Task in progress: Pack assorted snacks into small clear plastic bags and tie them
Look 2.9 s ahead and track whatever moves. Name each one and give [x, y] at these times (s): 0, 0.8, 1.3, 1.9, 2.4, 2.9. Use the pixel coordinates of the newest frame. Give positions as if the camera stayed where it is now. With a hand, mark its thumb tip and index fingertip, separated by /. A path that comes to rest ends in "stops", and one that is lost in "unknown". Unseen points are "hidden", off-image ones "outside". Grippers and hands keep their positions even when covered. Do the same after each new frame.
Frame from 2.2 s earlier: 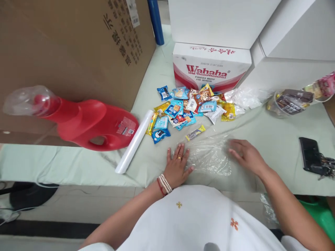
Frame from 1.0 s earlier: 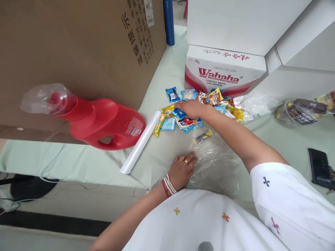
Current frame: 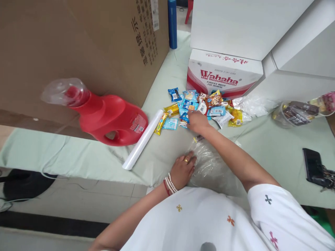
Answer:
dark blue cookie packet: [223, 115] [246, 139] [243, 139] stops
red biscuit packet: [185, 123] [208, 156] [208, 156] [209, 155] [207, 153] [207, 153]
clear plastic wrap piece: [210, 162] [210, 162] [212, 157] [212, 152] [207, 155] [210, 155]
left hand: [193, 166]/[196, 158] [178, 184]/[190, 175] [187, 154]/[188, 156] [202, 163]/[208, 156] [195, 169]/[199, 169] [200, 157]/[198, 159]
right hand: [188, 124]/[189, 115] [237, 143]/[243, 137] [229, 180]/[224, 183] [213, 138]/[211, 133] [210, 164]/[207, 165] [209, 162]/[204, 164]

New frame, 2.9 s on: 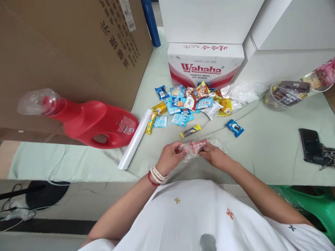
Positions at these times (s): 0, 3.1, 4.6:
red biscuit packet: [198, 146] outside [325, 86]
clear plastic wrap piece: [199, 148] outside [325, 87]
right hand: [201, 155]/[197, 158] [332, 74]/outside [321, 96]/[324, 85]

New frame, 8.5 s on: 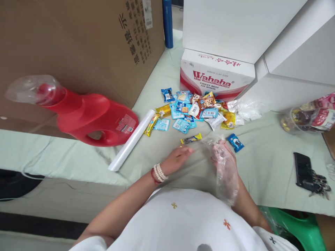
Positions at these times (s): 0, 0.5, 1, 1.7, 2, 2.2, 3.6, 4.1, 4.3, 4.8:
clear plastic wrap piece: [225, 169] [205, 154] [201, 153] [199, 162] [200, 161] [207, 155] [204, 154] [205, 167] [210, 170] [207, 164]
light blue snack packet: [208, 113] [208, 113] [208, 113] [208, 113] [208, 113] [208, 113] [208, 113] [208, 113] [208, 113] [222, 110]
left hand: [195, 152]/[194, 160] [198, 146]/[192, 149] [188, 144]/[185, 144] [189, 148]/[187, 149] [192, 150]/[191, 153] [213, 167]/[207, 166] [195, 156]/[193, 157] [186, 166]/[188, 158] [185, 164]/[194, 155] [187, 168]/[188, 151]
right hand: [218, 145]/[219, 146] [216, 147]/[216, 150] [225, 167]/[224, 167] [198, 148]/[200, 147] [204, 148]/[204, 148] [204, 145]/[205, 146] [219, 152]/[220, 149] [223, 168]/[216, 166] [213, 151]/[207, 149] [227, 112]/[224, 110]

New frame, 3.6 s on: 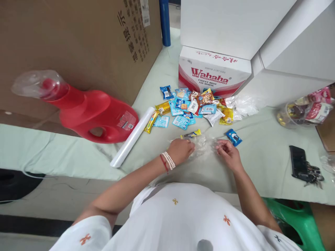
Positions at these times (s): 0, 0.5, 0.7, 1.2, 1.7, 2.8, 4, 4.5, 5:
clear plastic wrap piece: [203, 146] [205, 158] [209, 161] [206, 155] [206, 155] [210, 144] [210, 147] [203, 139] [217, 146]
light blue snack packet: [207, 109] [207, 109] [207, 109] [219, 105] [204, 150] [204, 148] [207, 147] [202, 140] [216, 147]
left hand: [195, 150]/[192, 151] [186, 160]/[188, 154] [185, 158]/[193, 150] [187, 163]/[188, 146] [182, 159]/[183, 146] [191, 139]/[182, 129] [205, 147]/[208, 145] [203, 149]/[207, 145] [213, 162]/[217, 149]
right hand: [217, 146]/[218, 143] [222, 160]/[215, 158] [212, 145]/[206, 144] [225, 107]/[222, 105] [210, 143]/[209, 144] [208, 132]/[204, 125] [219, 150]/[219, 146] [209, 138]/[205, 139] [219, 146]/[217, 141]

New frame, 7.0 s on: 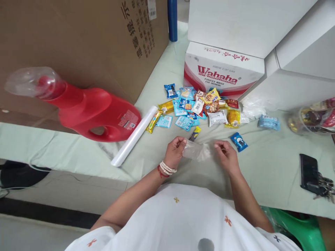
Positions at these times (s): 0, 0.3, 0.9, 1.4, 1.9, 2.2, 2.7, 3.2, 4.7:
clear plastic wrap piece: [197, 151] [195, 151] [192, 165] [207, 194] [194, 178] [200, 166] [213, 162] [216, 162] [216, 162]
white snack packet: [217, 119] [217, 119] [217, 119] [217, 119] [217, 119] [217, 119] [217, 119] [213, 119] [202, 152]
left hand: [188, 139]/[186, 143] [185, 140]/[183, 143] [205, 156]/[200, 162] [199, 160]/[197, 165] [203, 161]/[198, 154] [174, 151]/[172, 153] [194, 154]/[199, 150] [189, 164]/[194, 154] [163, 145]/[165, 141]
right hand: [215, 146]/[214, 143] [203, 154]/[201, 146] [208, 173]/[200, 170] [208, 159]/[208, 154] [206, 150]/[206, 152] [225, 155]/[224, 157] [230, 166]/[232, 173] [217, 123]/[212, 112] [210, 134]/[208, 129]

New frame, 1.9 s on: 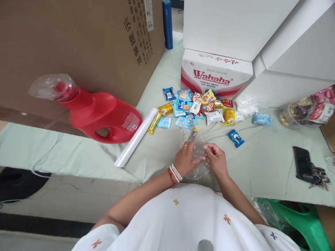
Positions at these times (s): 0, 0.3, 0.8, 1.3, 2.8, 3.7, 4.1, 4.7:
clear plastic wrap piece: [195, 155] [200, 151] [211, 150] [213, 147] [213, 147] [200, 143] [205, 152] [203, 155]
white snack packet: [214, 117] [214, 117] [214, 117] [210, 117] [202, 150] [206, 148] [206, 158] [206, 160]
left hand: [203, 156]/[197, 150] [174, 149]/[173, 152] [194, 152]/[198, 147] [189, 162]/[194, 151] [164, 143]/[166, 139] [202, 153]/[202, 144] [205, 156]/[204, 154] [203, 152]/[197, 141]
right hand: [205, 146]/[205, 148] [223, 150]/[222, 153] [229, 160]/[231, 167] [214, 121]/[208, 111] [208, 132]/[206, 127] [201, 137]/[201, 128] [205, 128]/[204, 129] [207, 146]/[204, 147]

